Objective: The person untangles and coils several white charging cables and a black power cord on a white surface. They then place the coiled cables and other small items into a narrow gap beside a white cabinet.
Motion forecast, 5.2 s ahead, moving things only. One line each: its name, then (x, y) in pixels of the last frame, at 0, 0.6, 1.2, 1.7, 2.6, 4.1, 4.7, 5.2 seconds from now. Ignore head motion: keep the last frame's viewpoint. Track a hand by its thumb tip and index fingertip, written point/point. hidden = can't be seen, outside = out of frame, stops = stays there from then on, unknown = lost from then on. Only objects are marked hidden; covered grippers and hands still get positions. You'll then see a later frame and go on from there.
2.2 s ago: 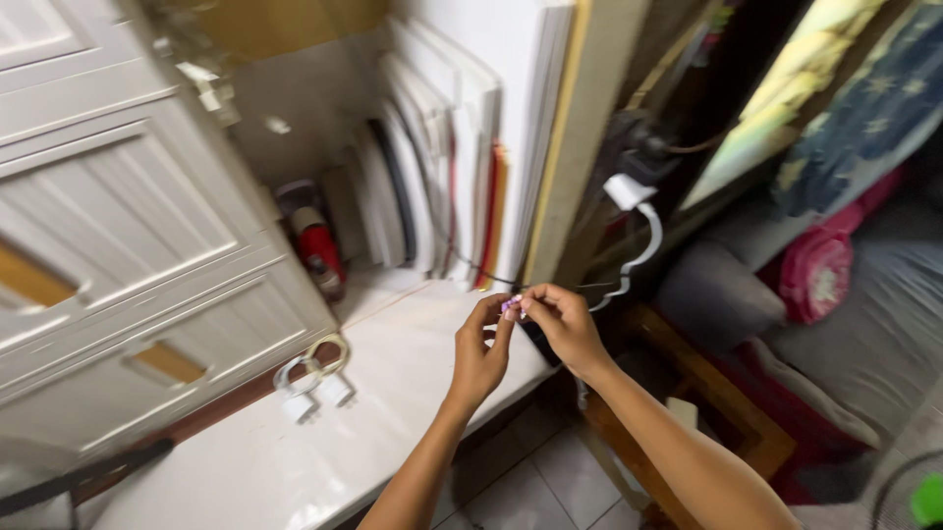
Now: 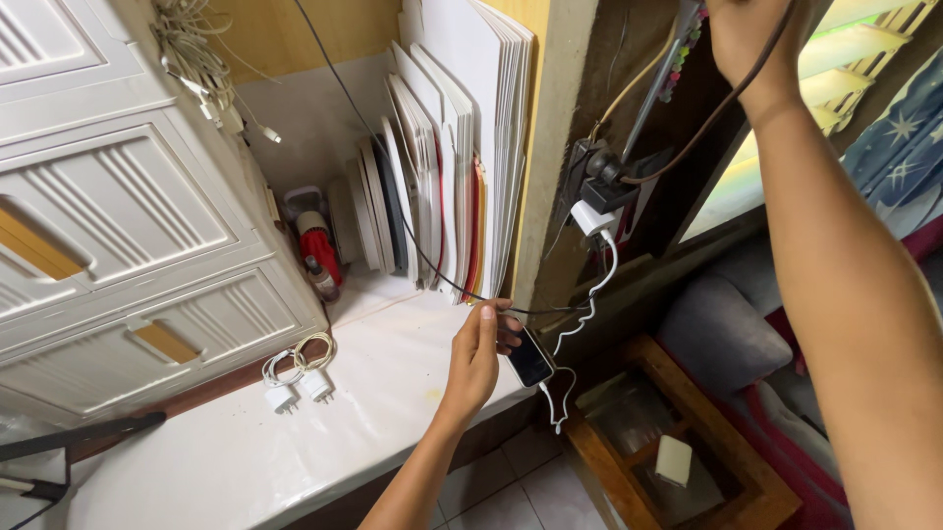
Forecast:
charger with coiled white cable: (281, 383) (281, 383) (281, 383) (281, 383) (290, 373) (286, 366) (289, 345) (321, 335)
charger with coiled cream cable: (314, 367) (314, 367) (314, 367) (314, 367) (314, 356) (366, 308) (370, 289) (368, 290)
left hand: (485, 307)/(512, 305) (422, 322)/(453, 320) (301, 341)/(331, 336) (241, 372)/(245, 365) (284, 371)/(273, 370) (271, 358)/(273, 358) (276, 339)/(279, 339) (306, 326)/(311, 328)
right hand: outside/(735, 6) (643, 191)/(666, 199) (359, 281)/(358, 278) (309, 351)/(302, 346) (299, 371)/(309, 360) (360, 343)/(364, 309) (369, 314)/(371, 285) (367, 317)/(369, 285)

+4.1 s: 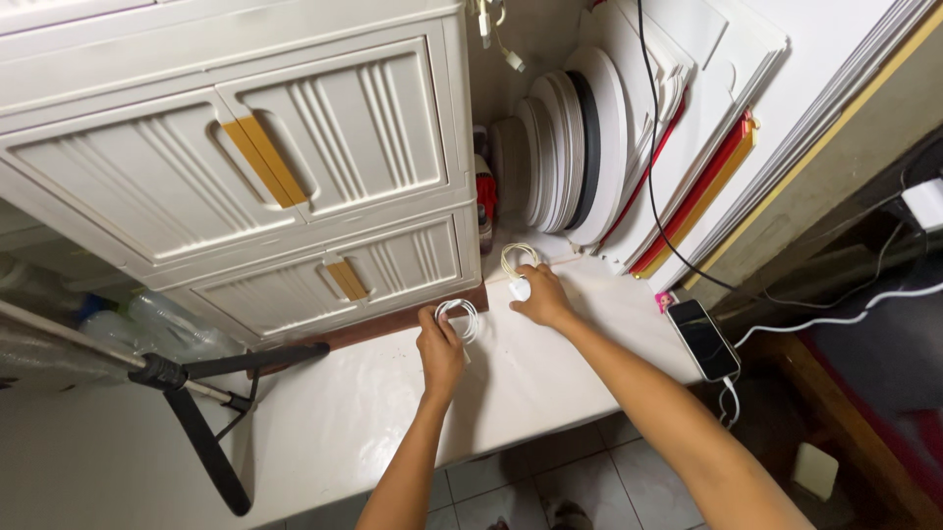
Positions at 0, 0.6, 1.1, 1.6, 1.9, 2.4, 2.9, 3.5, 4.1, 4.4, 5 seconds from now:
charger with coiled white cable: (458, 324) (467, 305) (498, 299) (509, 281) (516, 272) (516, 263) (512, 242) (513, 237) (509, 226) (512, 225) (508, 237)
charger with coiled cream cable: (520, 271) (511, 248) (511, 249) (510, 241) (510, 241) (510, 241) hidden hidden hidden hidden hidden
left hand: (442, 313)/(441, 312) (453, 294)/(452, 293) (484, 285)/(485, 287) (492, 272)/(496, 276) (494, 268)/(497, 271) (498, 253)/(498, 257) (507, 244)/(509, 253) (511, 240)/(503, 232) (506, 235)/(504, 229) (507, 235)/(501, 227) (502, 262)/(498, 252)
right hand: (512, 307)/(518, 271) (509, 276)/(512, 244) (509, 278)/(513, 244) (525, 287)/(527, 257) (529, 314)/(537, 255) (520, 300)/(521, 262) (518, 268)/(518, 242) (518, 252)/(522, 231) (514, 231)/(519, 229) (515, 230)/(519, 223) (519, 256)/(527, 234)

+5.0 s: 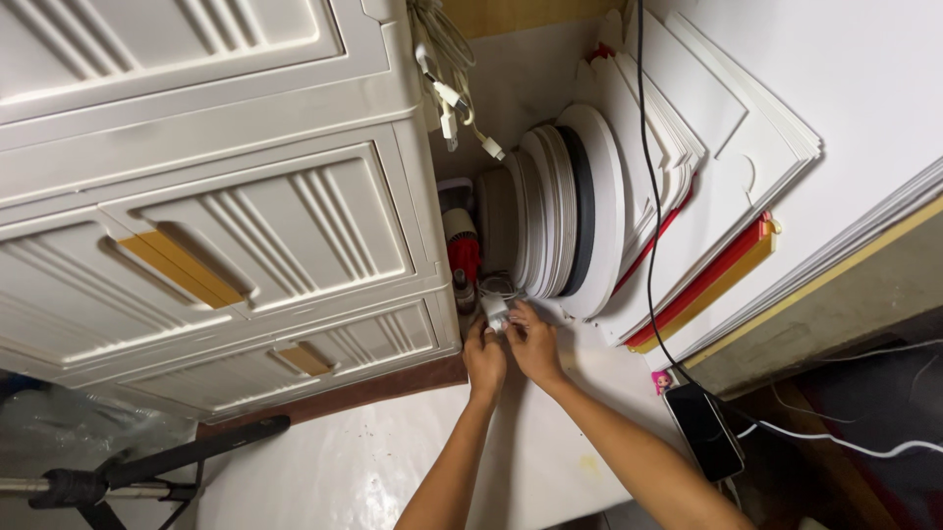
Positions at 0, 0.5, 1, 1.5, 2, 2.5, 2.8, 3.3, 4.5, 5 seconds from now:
left hand: (487, 330)/(484, 315) (494, 333)/(486, 326) (499, 358)/(490, 347) (477, 397)/(462, 379) (438, 457)/(422, 430) (444, 504)/(419, 462) (463, 521)/(429, 469) outside/(474, 476) outside/(484, 494) outside/(480, 494)
right hand: (506, 324)/(516, 299) (518, 341)/(524, 317) (532, 366)/(537, 336) (520, 391)/(529, 356) (499, 448)/(510, 410) (511, 487)/(529, 429) (542, 489)/(560, 428) (584, 502)/(602, 427) outside/(586, 465) outside/(584, 468)

